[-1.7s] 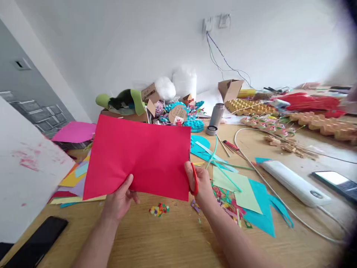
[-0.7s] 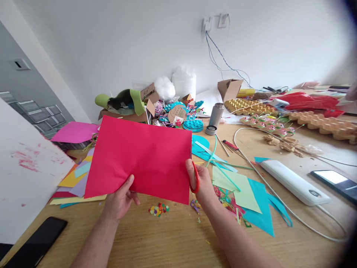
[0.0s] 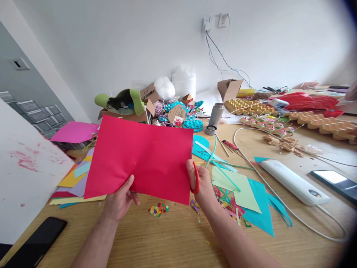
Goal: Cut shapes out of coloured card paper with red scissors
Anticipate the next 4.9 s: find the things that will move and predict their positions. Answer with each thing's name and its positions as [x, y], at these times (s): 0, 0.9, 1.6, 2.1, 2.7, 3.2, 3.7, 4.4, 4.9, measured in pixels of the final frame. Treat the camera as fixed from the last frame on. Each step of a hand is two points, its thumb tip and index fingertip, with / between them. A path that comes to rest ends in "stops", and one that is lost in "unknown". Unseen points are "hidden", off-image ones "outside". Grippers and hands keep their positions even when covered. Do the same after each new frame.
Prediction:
right hand: [184, 161]/[184, 179] [188, 158]/[189, 179] [191, 156]/[191, 177] [191, 156]/[192, 178] [192, 154]/[189, 175] stops

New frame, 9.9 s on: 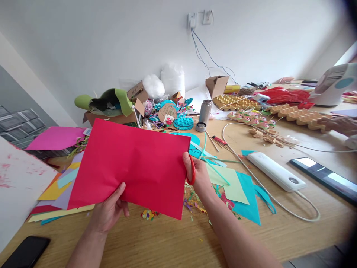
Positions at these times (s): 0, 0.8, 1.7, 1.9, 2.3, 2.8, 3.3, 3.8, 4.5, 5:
red card sheet: [132, 168] [133, 168] [133, 169] [133, 169] [134, 169] [128, 164] [109, 156] [100, 158] [103, 156] [102, 154]
red-handled scissors: [192, 166] [193, 165] [193, 165] [193, 164] [194, 164] [196, 162] [188, 162] [174, 167] [172, 152] [188, 133]
thin red paper strip: hidden hidden hidden hidden hidden hidden [175, 174] [165, 171] [172, 162] [174, 164]
left hand: [129, 185]/[124, 181] [129, 185]/[125, 181] [130, 186]/[125, 182] [131, 186]/[125, 183] [131, 185]/[126, 181] [126, 183]/[120, 180] [109, 180]/[101, 178] [105, 182]/[95, 177] stops
right hand: [182, 154]/[182, 171] [184, 152]/[186, 168] [183, 153]/[185, 167] [183, 152]/[185, 166] [185, 151]/[184, 166] [187, 150]/[185, 166] [182, 160]/[180, 157] [175, 169]/[173, 168] [172, 154]/[171, 154] [178, 136]/[179, 136]

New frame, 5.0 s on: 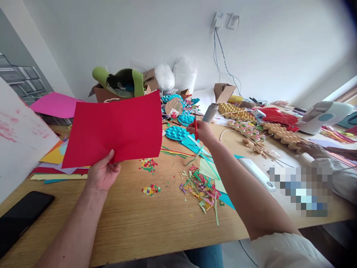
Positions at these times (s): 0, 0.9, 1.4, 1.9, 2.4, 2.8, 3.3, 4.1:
red-handled scissors: [196, 129] [179, 171] [176, 175] stops
left hand: [115, 153]/[110, 149] [123, 150]/[114, 143] [124, 150]/[117, 142] stops
right hand: [186, 129]/[187, 130] [169, 160]/[170, 174] [164, 164]/[165, 178] [165, 164]/[167, 178] stops

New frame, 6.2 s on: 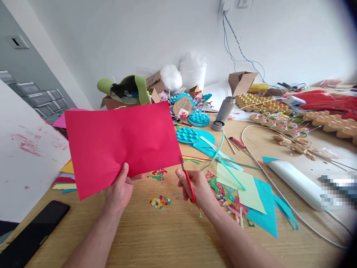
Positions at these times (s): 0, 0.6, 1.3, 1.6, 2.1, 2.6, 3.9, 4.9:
red card sheet: [124, 146] [128, 147] [129, 146] [131, 146] [131, 146] [133, 145] [136, 147] [139, 148]
red-handled scissors: [188, 183] [190, 183] [190, 182] [191, 182] [192, 181] [193, 180] [196, 179] [199, 178]
left hand: [131, 162]/[125, 152] [133, 163]/[128, 152] [134, 163]/[131, 155] [136, 163]/[131, 154] [135, 164]/[128, 153] [135, 165]/[130, 154] [138, 166]/[133, 156] [140, 167]/[135, 157]
right hand: [174, 170]/[179, 188] [175, 169]/[179, 187] [175, 169]/[180, 187] [176, 169]/[180, 185] [178, 167]/[182, 187] [179, 166]/[181, 185] [183, 163]/[183, 184] [188, 160]/[188, 187]

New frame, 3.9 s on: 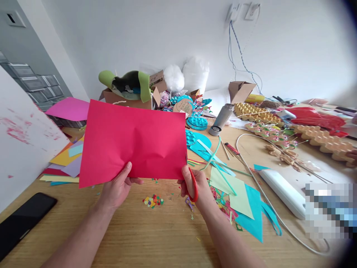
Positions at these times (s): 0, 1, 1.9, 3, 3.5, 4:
red card sheet: [135, 144] [138, 145] [138, 145] [141, 147] [143, 147] [144, 148]
red-handled scissors: [192, 181] [196, 180] [196, 182] [197, 180] [199, 179] [202, 178]
left hand: [135, 163]/[131, 152] [137, 165]/[132, 154] [138, 165]/[134, 157] [140, 167]/[134, 157] [141, 167]/[135, 160] [142, 168]/[137, 162]
right hand: [180, 164]/[179, 184] [186, 161]/[183, 188] [186, 164]/[182, 190] [188, 159]/[182, 184] [190, 159]/[182, 181] [193, 158]/[194, 181]

